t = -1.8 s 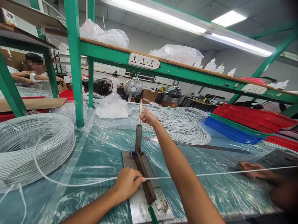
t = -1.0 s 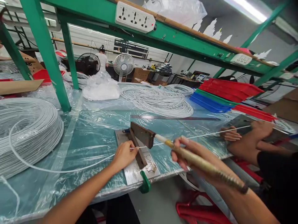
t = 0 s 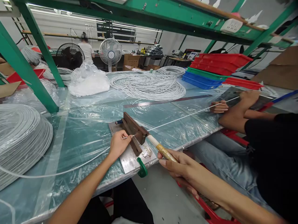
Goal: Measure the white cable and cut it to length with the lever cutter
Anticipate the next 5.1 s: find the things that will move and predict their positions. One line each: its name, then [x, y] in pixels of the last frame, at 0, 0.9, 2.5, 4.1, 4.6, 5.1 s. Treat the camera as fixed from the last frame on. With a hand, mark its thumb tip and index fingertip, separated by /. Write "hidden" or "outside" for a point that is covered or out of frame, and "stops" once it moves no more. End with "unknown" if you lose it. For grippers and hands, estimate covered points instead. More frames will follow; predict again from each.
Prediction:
cutter lever with blade and brass-colored handle: [161, 148] [165, 132] [117, 88] stops
white cable: [129, 137] [115, 138] [119, 150] [100, 175] [110, 156] [124, 146]
left hand: [131, 135]/[126, 140] [124, 132]/[121, 138] [115, 135]/[124, 128] unknown
right hand: [157, 158]/[158, 160] [184, 118]/[157, 125] [111, 178]/[112, 184] [99, 183]/[87, 172] [87, 161]/[83, 182] [121, 117]/[116, 124]

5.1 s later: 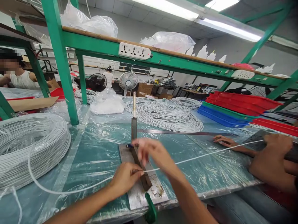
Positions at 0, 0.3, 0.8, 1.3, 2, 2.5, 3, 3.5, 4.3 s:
cutter lever with blade and brass-colored handle: [135, 116] [135, 116] [139, 114] [169, 156] [172, 163] [173, 164] [174, 183] [175, 189] [171, 187]
white cable: [134, 172] [140, 169] [140, 167] [138, 165] [141, 167] [141, 165] [141, 164] [141, 165] [124, 157]
right hand: [137, 142]/[132, 148] [140, 102]/[136, 106] [147, 95]/[142, 104] [171, 151]/[174, 156] [175, 164]/[163, 153] [176, 167]/[164, 154] [175, 192]/[167, 180] [169, 202]/[171, 198] [173, 202]/[165, 182]

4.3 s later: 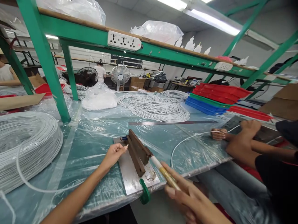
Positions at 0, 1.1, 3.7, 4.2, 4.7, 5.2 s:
cutter lever with blade and brass-colored handle: [163, 171] [126, 106] [125, 110] [125, 110] [125, 110] [128, 108]
white cable: [119, 149] [111, 147] [128, 171] [115, 169] [125, 161] [133, 155]
left hand: [129, 147]/[123, 153] [116, 143]/[119, 148] [2, 219]/outside [112, 163]/[113, 163] unknown
right hand: [164, 183]/[157, 167] [127, 95]/[128, 95] [131, 165]/[122, 170] [85, 169]/[77, 192] [122, 134]/[118, 142] [129, 92]/[125, 100]

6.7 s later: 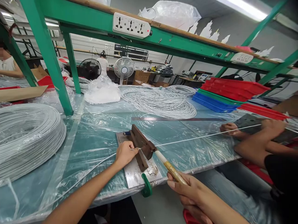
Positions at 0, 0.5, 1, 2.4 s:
cutter lever with blade and brass-colored handle: [168, 166] [161, 179] hidden [130, 103]
white cable: [136, 149] [134, 149] [128, 150] [119, 148]
left hand: [137, 148]/[132, 152] [137, 148]/[131, 152] [137, 148]/[134, 153] [115, 134]/[123, 147]
right hand: [165, 179]/[169, 181] [159, 190]/[163, 193] unknown

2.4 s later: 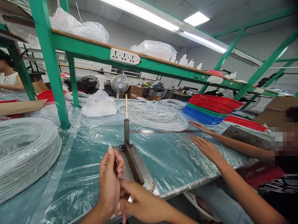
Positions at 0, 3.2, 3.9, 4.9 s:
cutter lever with blade and brass-colored handle: [127, 118] [127, 118] [128, 116] [157, 175]
white cable: [115, 161] [132, 167] [134, 163] [132, 164]
left hand: [111, 147]/[118, 160] [131, 167]/[130, 171] [134, 163]/[130, 169] [134, 163]/[128, 168]
right hand: [115, 206]/[110, 201] [128, 134]/[123, 140] [132, 99]/[126, 106] [160, 186]/[153, 180]

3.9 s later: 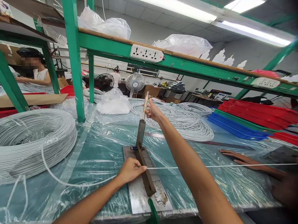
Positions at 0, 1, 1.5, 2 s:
cutter lever with blade and brass-colored handle: [143, 117] [175, 189] [177, 194] [178, 182]
white cable: [145, 168] [144, 168] [144, 168] [133, 163]
left hand: [146, 167]/[141, 173] [146, 168]/[139, 171] [146, 168]/[138, 171] [141, 161]/[133, 168]
right hand: [150, 99]/[143, 106] [178, 203]/[168, 192] [171, 210]/[170, 206] [191, 191]/[174, 170]

